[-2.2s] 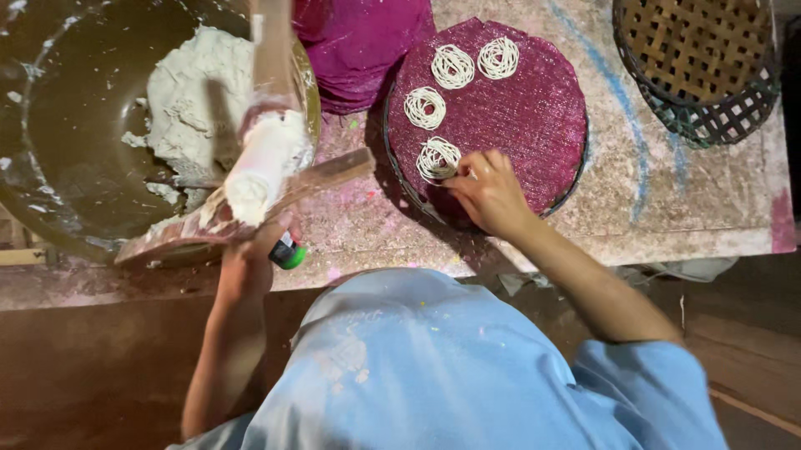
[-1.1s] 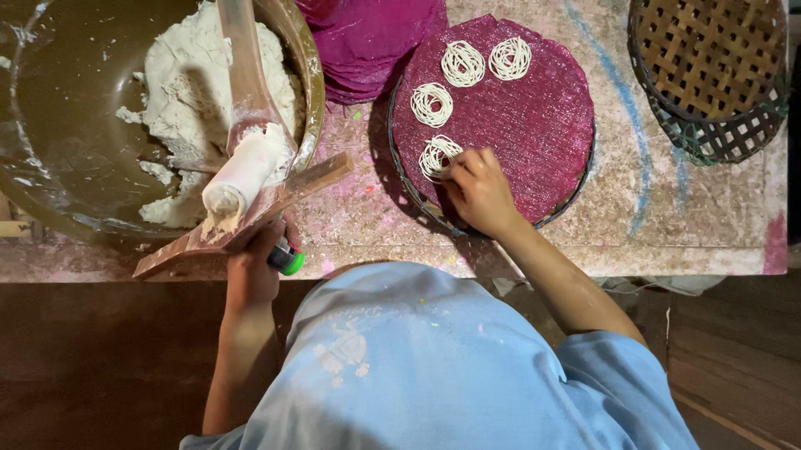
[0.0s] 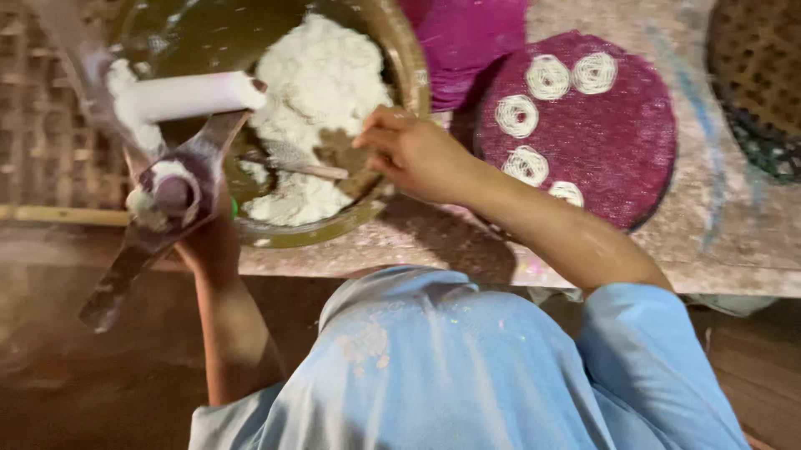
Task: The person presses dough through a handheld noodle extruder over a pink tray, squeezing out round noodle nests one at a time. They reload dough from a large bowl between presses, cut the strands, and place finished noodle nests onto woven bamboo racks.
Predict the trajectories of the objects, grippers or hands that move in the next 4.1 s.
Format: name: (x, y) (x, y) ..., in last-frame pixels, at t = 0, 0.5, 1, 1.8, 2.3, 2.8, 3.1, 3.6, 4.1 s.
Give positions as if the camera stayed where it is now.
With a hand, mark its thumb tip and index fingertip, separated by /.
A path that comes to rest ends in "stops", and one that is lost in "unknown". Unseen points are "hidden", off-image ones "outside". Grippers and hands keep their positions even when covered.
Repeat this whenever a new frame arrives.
wooden handheld noodle extruder: (169, 190) (173, 161) (173, 160) (257, 148) (251, 127) (216, 98) (231, 101) (246, 112) (207, 102)
narrow dough spatula: (300, 166) (276, 141) (299, 198) (279, 165) (259, 132) (261, 99) (267, 97) (250, 96) (233, 96)
left hand: (198, 175)/(183, 157) (202, 147)/(169, 122) (201, 142)/(180, 131) (294, 154)/(286, 101) (287, 145)/(286, 108) (254, 114)/(247, 84) (268, 127)/(255, 76) (269, 132)/(264, 68) (250, 117)/(208, 26)
right hand: (377, 162)/(364, 145) (293, 145)/(304, 140) (367, 221)/(334, 204) (334, 158)/(314, 142) (327, 140)/(316, 121) (349, 120)/(331, 97) (342, 120)/(314, 89) (309, 133)/(300, 108) (320, 120)/(299, 88)

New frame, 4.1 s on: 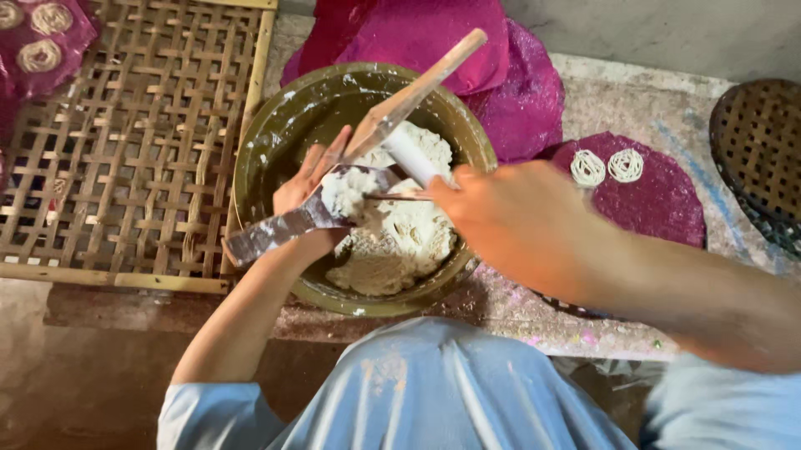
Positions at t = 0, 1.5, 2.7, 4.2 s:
wooden handheld noodle extruder: (343, 193) (371, 202) (343, 173) (788, 270)
narrow dough spatula: (403, 196) hidden (397, 183) (413, 252)
left hand: (373, 205)/(357, 138) (381, 220)/(373, 160) (347, 167)/(332, 135) (765, 303)/(764, 267)
right hand: (470, 215)/(449, 190) (436, 220)/(424, 200) (424, 230)/(412, 199) outside

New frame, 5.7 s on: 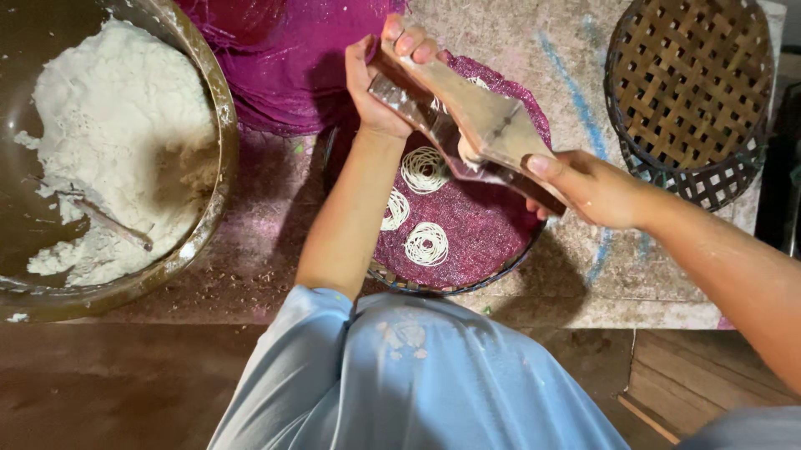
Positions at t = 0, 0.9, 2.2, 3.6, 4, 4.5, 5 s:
wooden handheld noodle extruder: (482, 135) (519, 157) (519, 187) (529, 142) (530, 136) (542, 124) (551, 204)
left hand: (362, 28)/(389, 32) (408, 120)/(421, 102) (432, 72)/(471, 90) (427, 14)/(462, 45) (433, 11)/(467, 43) (482, 59)/(505, 96) (446, 112)/(489, 100)
right hand: (530, 163)/(527, 206) (569, 200)/(526, 226) (566, 215)/(554, 239) (557, 157)/(553, 191) (565, 153)/(561, 188) (577, 142)/(567, 170) (604, 235)/(570, 272)

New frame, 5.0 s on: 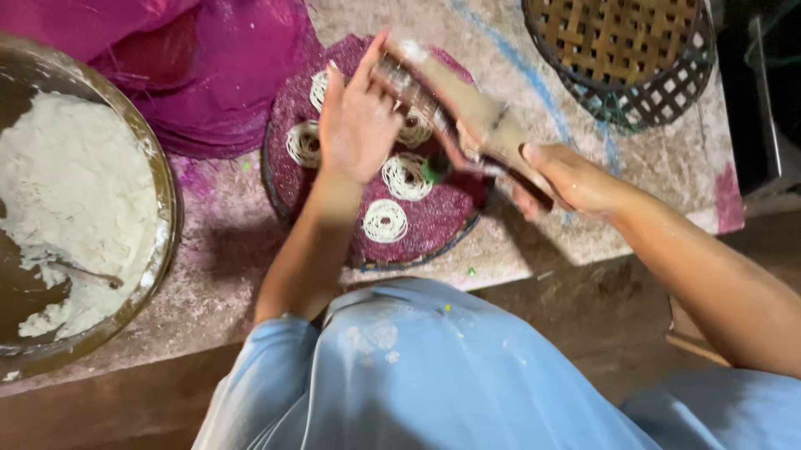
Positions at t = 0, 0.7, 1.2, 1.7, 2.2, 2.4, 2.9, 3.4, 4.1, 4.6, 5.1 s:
wooden handheld noodle extruder: (476, 131) (478, 178) (480, 167) (488, 157) (409, 234) (277, 409) outside outside outside outside outside
narrow dough spatula: (83, 271) (83, 271) (83, 271) (83, 271) (83, 271) (83, 271) (83, 271) (96, 269) (116, 265) (86, 310) outside
left hand: (344, 69)/(386, 48) (355, 98)/(387, 127) (363, 85)/(393, 109) (434, 143)/(443, 140) (408, 265)/(416, 222) (307, 390)/(328, 360) outside outside outside outside outside
right hand: (530, 143)/(518, 194) (516, 199)/(518, 206) (526, 181)/(531, 193) (534, 176)/(534, 195) (488, 284)/(487, 240) (368, 423)/(352, 346) outside/(92, 428) (47, 246)/(18, 225) (122, 291)/(86, 274) (73, 325)/(59, 308) outside

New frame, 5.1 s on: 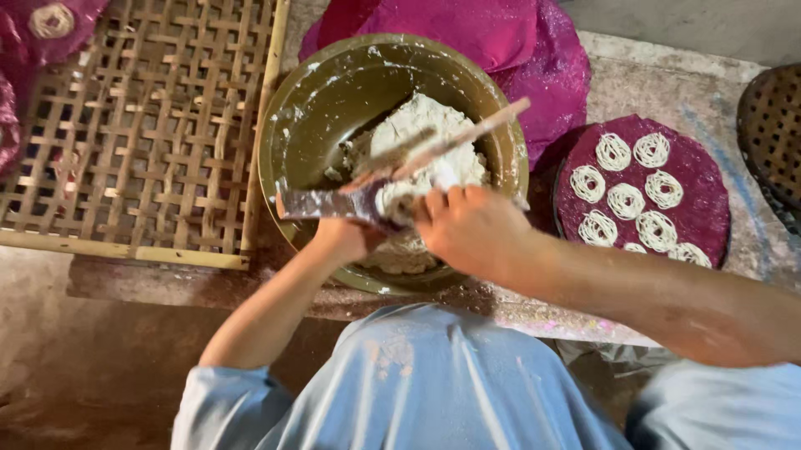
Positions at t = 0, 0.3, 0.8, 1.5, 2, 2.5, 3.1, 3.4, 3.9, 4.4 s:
wooden handheld noodle extruder: (382, 198) (355, 185) (353, 163) (319, 133) (337, 143) (356, 152) (379, 149) (387, 157) (375, 154) (388, 171)
narrow dough spatula: (439, 218) (424, 186) (354, 131) (433, 128) (481, 127) (491, 133) (446, 112) (430, 134) (432, 152) (433, 170)
left hand: (407, 218)/(404, 181) (377, 196)/(373, 163) (364, 168)/(351, 126) (341, 156)/(341, 137) (358, 184)/(360, 168) (380, 172)/(374, 110) (411, 173)/(370, 94) (408, 179)/(360, 95) (403, 178)/(357, 98) (397, 179)/(390, 128)
right hand: (449, 214)/(443, 196) (499, 210)/(473, 178) (436, 194)/(409, 152) (475, 171)/(462, 134) (489, 144)/(478, 120) (506, 158)/(487, 152) (489, 160)/(469, 116) (491, 168)/(458, 129) (492, 164)/(471, 117) (465, 185)/(447, 179)

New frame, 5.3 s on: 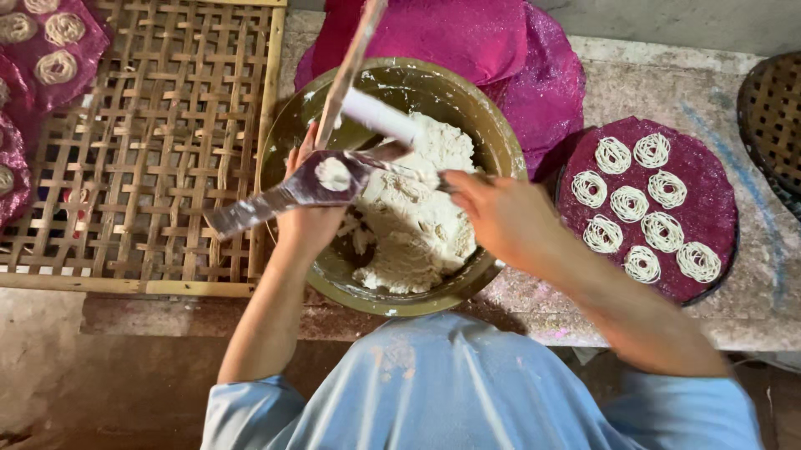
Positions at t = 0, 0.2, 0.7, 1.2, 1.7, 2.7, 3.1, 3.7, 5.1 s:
wooden handheld noodle extruder: (329, 172) (342, 166) (332, 176) (360, 205) (550, 309) outside outside (764, 231) (744, 216)
narrow dough spatula: (407, 172) (392, 196) (484, 173) (433, 251) stops
round tray with pink mesh liner: (646, 212) (646, 212) (646, 212) (646, 212) (646, 212) (626, 205) (618, 193) (644, 195) (644, 195)
left hand: (360, 178)/(345, 148) (356, 178)/(349, 154) (348, 215)/(350, 199) (364, 257)/(383, 234) (537, 328)/(539, 297) (568, 259)/(551, 229) (585, 152)/(578, 127) (688, 164)/(706, 155) (679, 212)/(653, 195)
right hand: (447, 208)/(435, 179) (419, 222)/(411, 194) (502, 193)/(499, 171) (458, 215)/(446, 158) (668, 356)/(659, 314) outside outside outside/(779, 297) outside/(773, 263)

